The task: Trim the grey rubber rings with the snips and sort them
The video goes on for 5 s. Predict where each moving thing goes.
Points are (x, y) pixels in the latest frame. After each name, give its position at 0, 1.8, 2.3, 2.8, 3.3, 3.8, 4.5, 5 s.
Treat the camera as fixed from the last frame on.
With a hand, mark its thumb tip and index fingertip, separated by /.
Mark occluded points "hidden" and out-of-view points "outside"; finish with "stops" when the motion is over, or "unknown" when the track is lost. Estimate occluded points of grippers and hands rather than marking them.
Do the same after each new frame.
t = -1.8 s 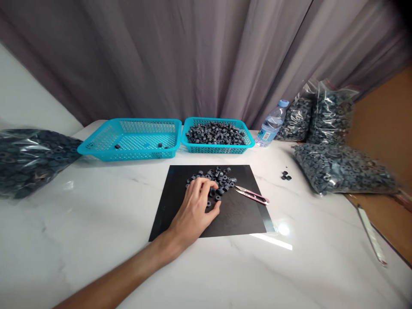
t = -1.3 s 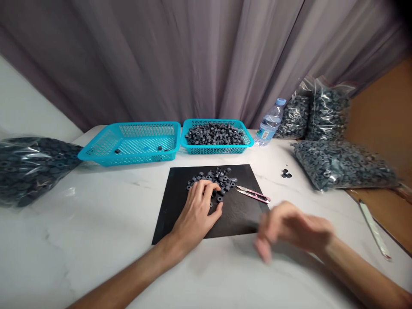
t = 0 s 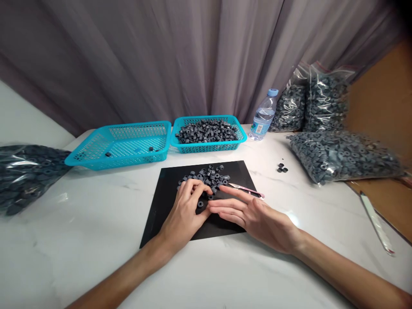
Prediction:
grey rubber ring: (211, 197) (211, 197) (211, 197) (211, 200) (213, 201) (219, 206) (222, 205) (223, 208)
left hand: (209, 203)/(211, 197) (207, 202)/(209, 192) (208, 203)/(210, 194) (209, 203)/(209, 200) (212, 203)/(212, 201) (218, 208)/(219, 205) (217, 209)/(220, 207) (220, 211)/(221, 208)

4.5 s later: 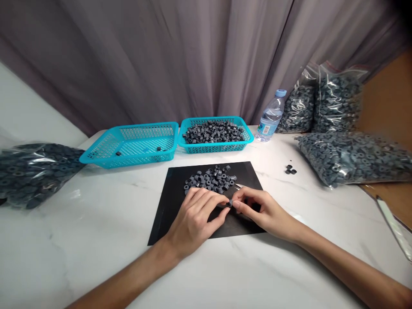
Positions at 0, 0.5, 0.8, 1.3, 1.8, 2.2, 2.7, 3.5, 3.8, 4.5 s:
grey rubber ring: (230, 204) (231, 207) (231, 208) (230, 205) (229, 209) (230, 210) (229, 208) (137, 150) hidden hidden
left hand: (225, 208)/(228, 206) (228, 210)/(229, 207) (228, 211)/(230, 207) (227, 204)/(228, 209) (228, 203)/(227, 216) (228, 204)/(228, 214) (226, 202)/(225, 216) (134, 151)/(133, 154) (135, 152)/(131, 157) (131, 155)/(126, 168)
right hand: (235, 204)/(235, 209) (234, 206)/(230, 208) (234, 207)/(231, 208) (235, 210)/(227, 197) (235, 217)/(227, 205) (234, 215)/(233, 211) (235, 209)/(234, 210) (234, 207)/(231, 218) stops

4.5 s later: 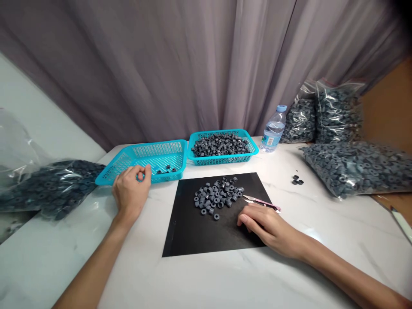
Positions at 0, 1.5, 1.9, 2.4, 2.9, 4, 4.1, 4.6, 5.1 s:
nearly empty turquoise basket: (146, 162) (140, 173) stops
grey rubber ring: (216, 216) (217, 218) (226, 214) (231, 214) (231, 211) stops
left hand: (148, 168)/(145, 179) (213, 219)/(219, 215) (225, 215)/(226, 219) (230, 208)/(229, 221) (228, 207)/(230, 218) (227, 210)/(228, 213) (227, 211)/(227, 213) (230, 213)/(228, 213) (231, 214)/(230, 213)
right hand: (243, 218)/(242, 230) (234, 221)/(241, 228) (234, 226)/(242, 230) (235, 221)/(234, 215) (234, 219)/(232, 211) (235, 215)/(228, 210) (235, 214)/(226, 209) (234, 213)/(229, 211) (235, 213)/(232, 211)

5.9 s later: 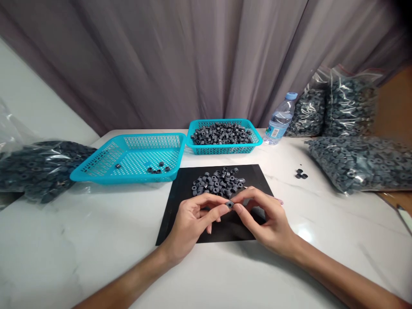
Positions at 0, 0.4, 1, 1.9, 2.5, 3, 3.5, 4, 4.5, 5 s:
pink-handled snips: (279, 201) (279, 201) (279, 201) (279, 201) (259, 194) (270, 188) (258, 205) (247, 207) (246, 208) (243, 209)
grey rubber ring: (230, 205) (230, 207) (231, 209) (228, 202) (230, 206) (231, 206) (230, 205) (231, 207) (232, 211) (233, 213)
left hand: (230, 208)/(230, 205) (230, 209)/(230, 209) (231, 208)/(230, 209) (228, 204)/(231, 203) (230, 209)/(230, 207) (231, 211)/(230, 209) (231, 207)/(230, 207) (232, 211)/(230, 210) (233, 213)/(230, 211) (234, 215)/(233, 213)
right hand: (238, 208)/(234, 205) (233, 205)/(232, 206) (233, 205)/(231, 206) (234, 201)/(231, 201) (252, 197)/(257, 189) (276, 193)/(281, 198) (255, 214)/(245, 203) (253, 212)/(240, 199) (252, 213)/(240, 199) (252, 215)/(238, 200)

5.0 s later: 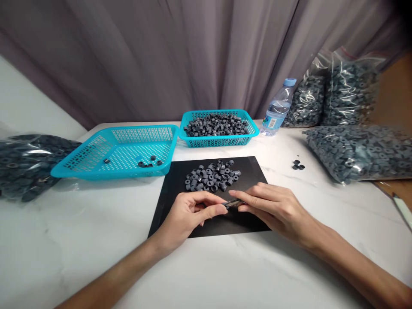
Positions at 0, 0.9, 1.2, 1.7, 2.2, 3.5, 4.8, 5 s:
left hand: (227, 209)/(226, 208) (229, 211)/(228, 211) (229, 213)/(228, 212) (229, 212)/(229, 211) (229, 212)/(228, 212) (230, 214)/(231, 212) stops
right hand: (246, 209)/(231, 194) (246, 208)/(232, 196) (247, 208)/(232, 196) (250, 209)/(235, 194) (248, 211)/(233, 195) (254, 209)/(237, 195) (250, 210)/(235, 197) (251, 211)/(236, 197)

